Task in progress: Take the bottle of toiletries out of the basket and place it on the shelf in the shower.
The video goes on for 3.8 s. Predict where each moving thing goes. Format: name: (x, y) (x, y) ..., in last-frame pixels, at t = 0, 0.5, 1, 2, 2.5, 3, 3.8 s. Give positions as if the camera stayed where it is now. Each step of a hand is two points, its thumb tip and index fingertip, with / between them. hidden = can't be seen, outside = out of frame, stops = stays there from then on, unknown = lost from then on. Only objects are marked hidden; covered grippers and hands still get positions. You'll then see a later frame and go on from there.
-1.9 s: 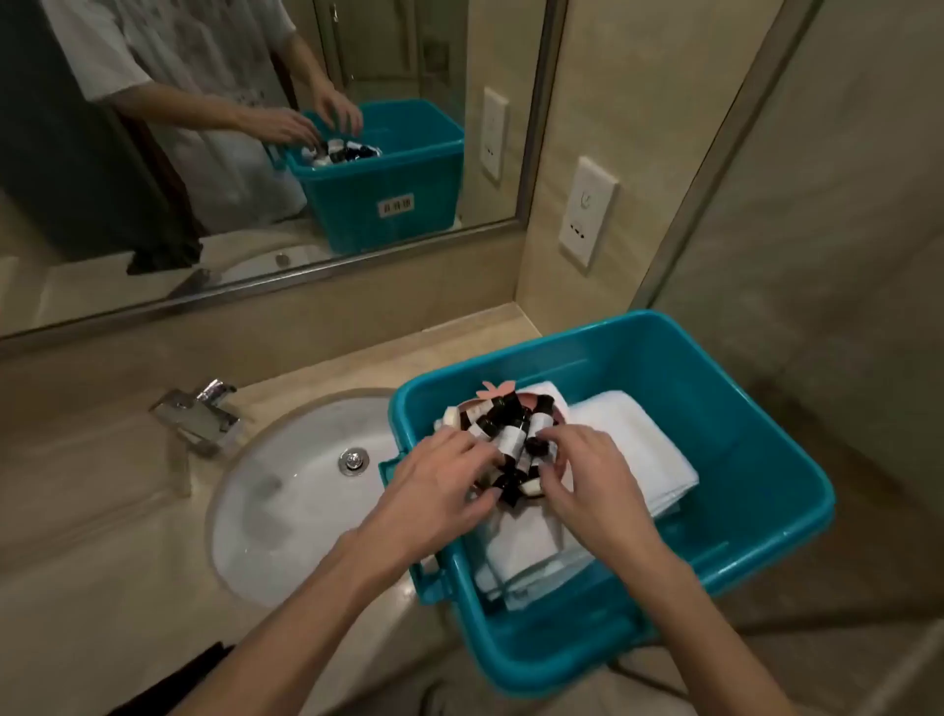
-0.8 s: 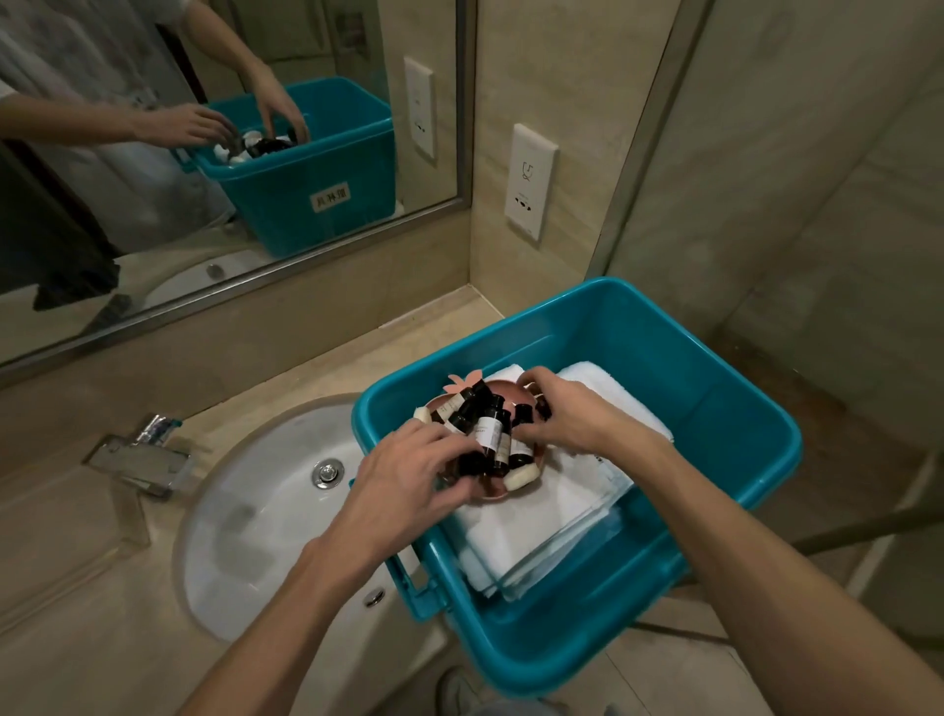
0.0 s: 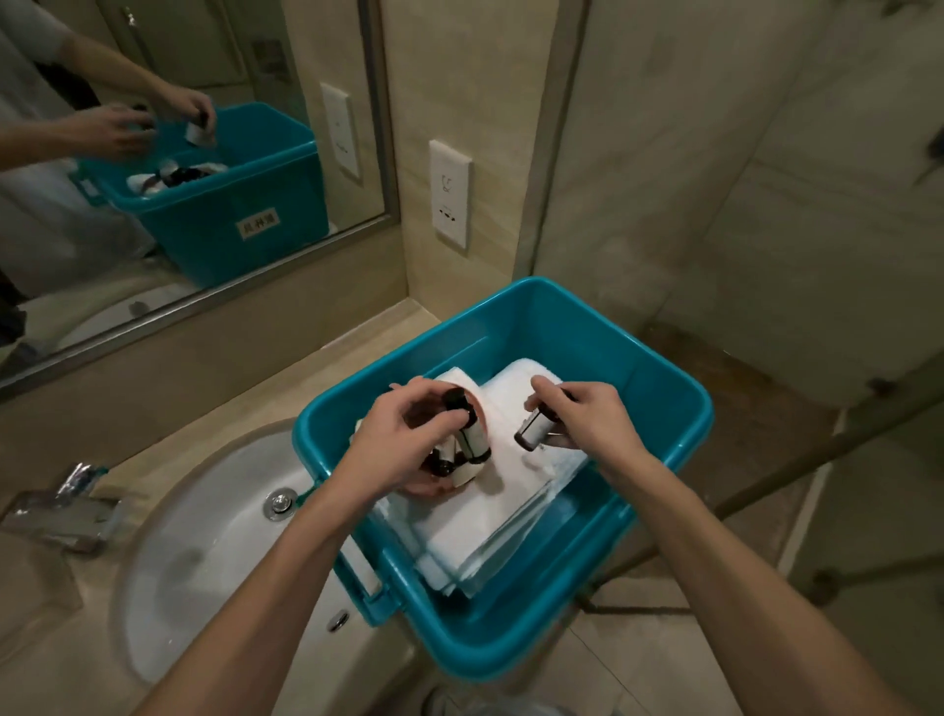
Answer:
small dark bottle with beige label: (468, 425) (725, 495) outside outside outside outside outside
small dark bottle with white label: (538, 425) (813, 491) outside outside outside outside outside
left hand: (463, 412)/(467, 404) (711, 460)/(735, 461) outside outside outside outside outside
right hand: (533, 380)/(533, 411) (807, 389)/(780, 457) outside outside outside outside outside

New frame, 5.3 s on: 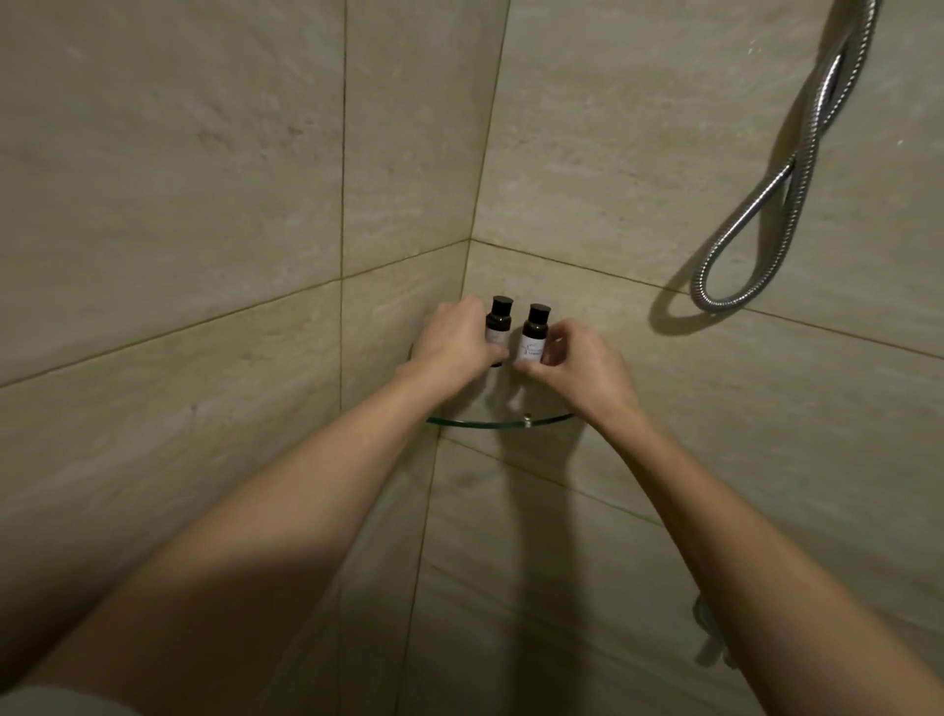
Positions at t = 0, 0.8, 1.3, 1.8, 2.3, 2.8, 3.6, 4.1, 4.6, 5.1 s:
small dark bottle with beige label: (497, 331) (499, 322) (499, 321) (499, 323) (498, 320) (497, 320) (543, 370) hidden hidden hidden
left hand: (506, 351)/(489, 330) (511, 346)/(485, 329) (502, 339)/(487, 325) (509, 344)/(487, 327) (504, 341)/(486, 326) (500, 344)/(479, 332) outside outside outside unknown
right hand: (513, 360)/(540, 340) (516, 352)/(536, 362) (509, 350)/(536, 351) (506, 346)/(528, 346) (507, 346)/(527, 356) (515, 360)/(547, 375) outside unknown

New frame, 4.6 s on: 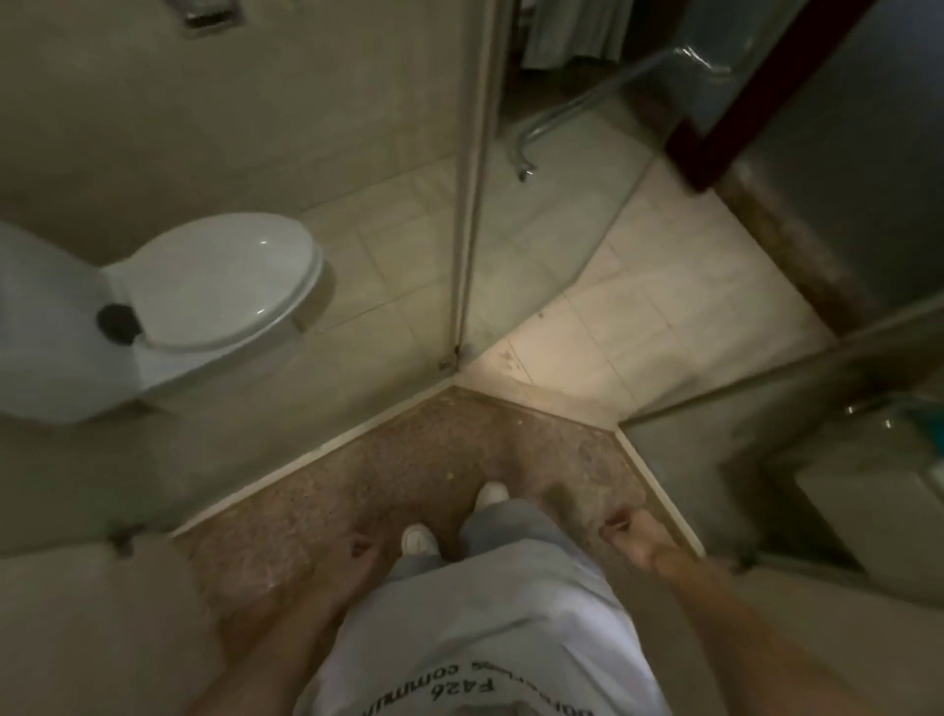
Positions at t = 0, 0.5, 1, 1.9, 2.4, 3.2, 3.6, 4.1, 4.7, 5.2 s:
left hand: (384, 546)/(379, 551) (448, 404)/(455, 409) (524, 302)/(532, 307) (844, 169)/(842, 176) (909, 192)/(904, 195) outside outside outside outside outside
right hand: (598, 545)/(609, 547) (632, 485)/(633, 491) (728, 285)/(726, 286) (859, 306)/(852, 311) outside outside outside outside outside outside

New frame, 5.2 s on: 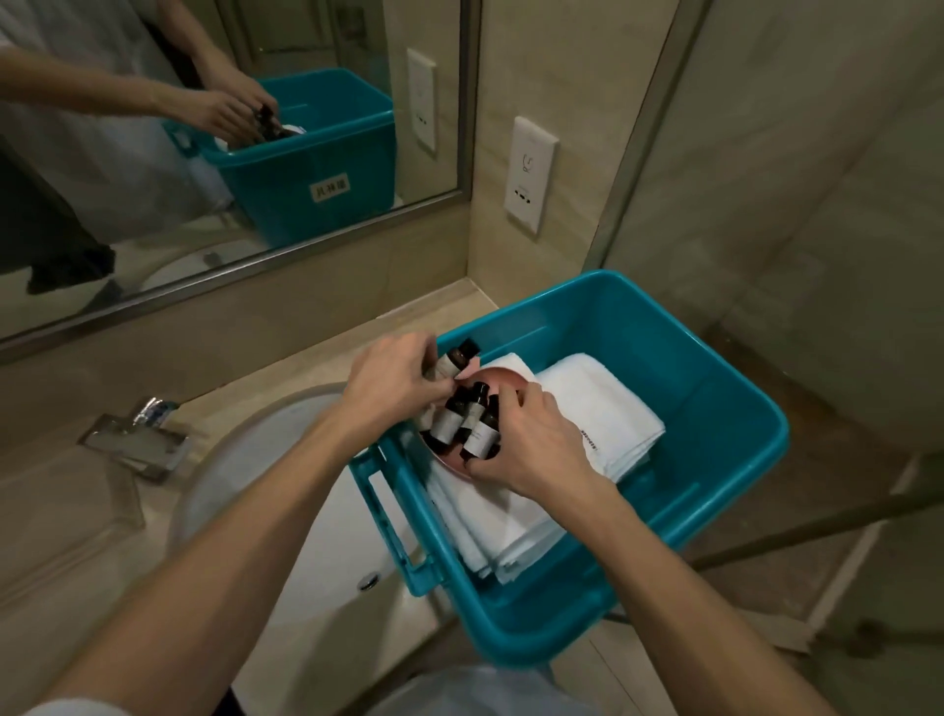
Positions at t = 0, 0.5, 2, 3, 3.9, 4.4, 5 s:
small dark bottle with beige label: (451, 363) (419, 381) (610, 440) outside outside outside outside
small dark bottle with white label: (482, 434) (473, 431) (660, 484) outside outside outside outside
left hand: (450, 382)/(432, 369) (437, 402)/(426, 380) (623, 467)/(626, 438) outside outside outside outside
right hand: (459, 454)/(500, 392) (438, 449)/(482, 397) (674, 464)/(649, 445) outside outside outside outside

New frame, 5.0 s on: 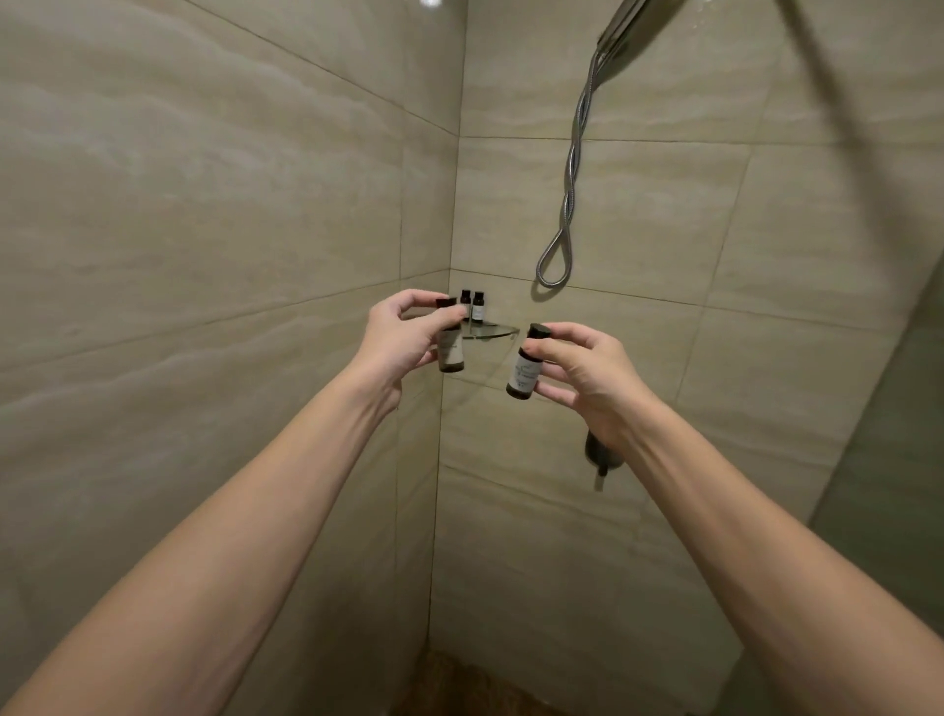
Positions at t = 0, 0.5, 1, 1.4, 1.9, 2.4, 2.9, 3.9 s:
small dark bottle with beige label: (450, 337) (463, 308) (453, 309) (455, 312) stops
small dark bottle with white label: (527, 363) (515, 321) (487, 316) (477, 313) stops
left hand: (466, 309)/(451, 302) (472, 290)/(462, 288) (463, 295)/(455, 294) (463, 301)/(457, 297) (466, 306)/(457, 299) (463, 318)/(455, 317) stops
right hand: (521, 350)/(531, 333) (509, 305)/(518, 302) (479, 306)/(487, 305) (469, 301)/(477, 300) (465, 307)/(476, 304) (473, 322)/(479, 322) stops

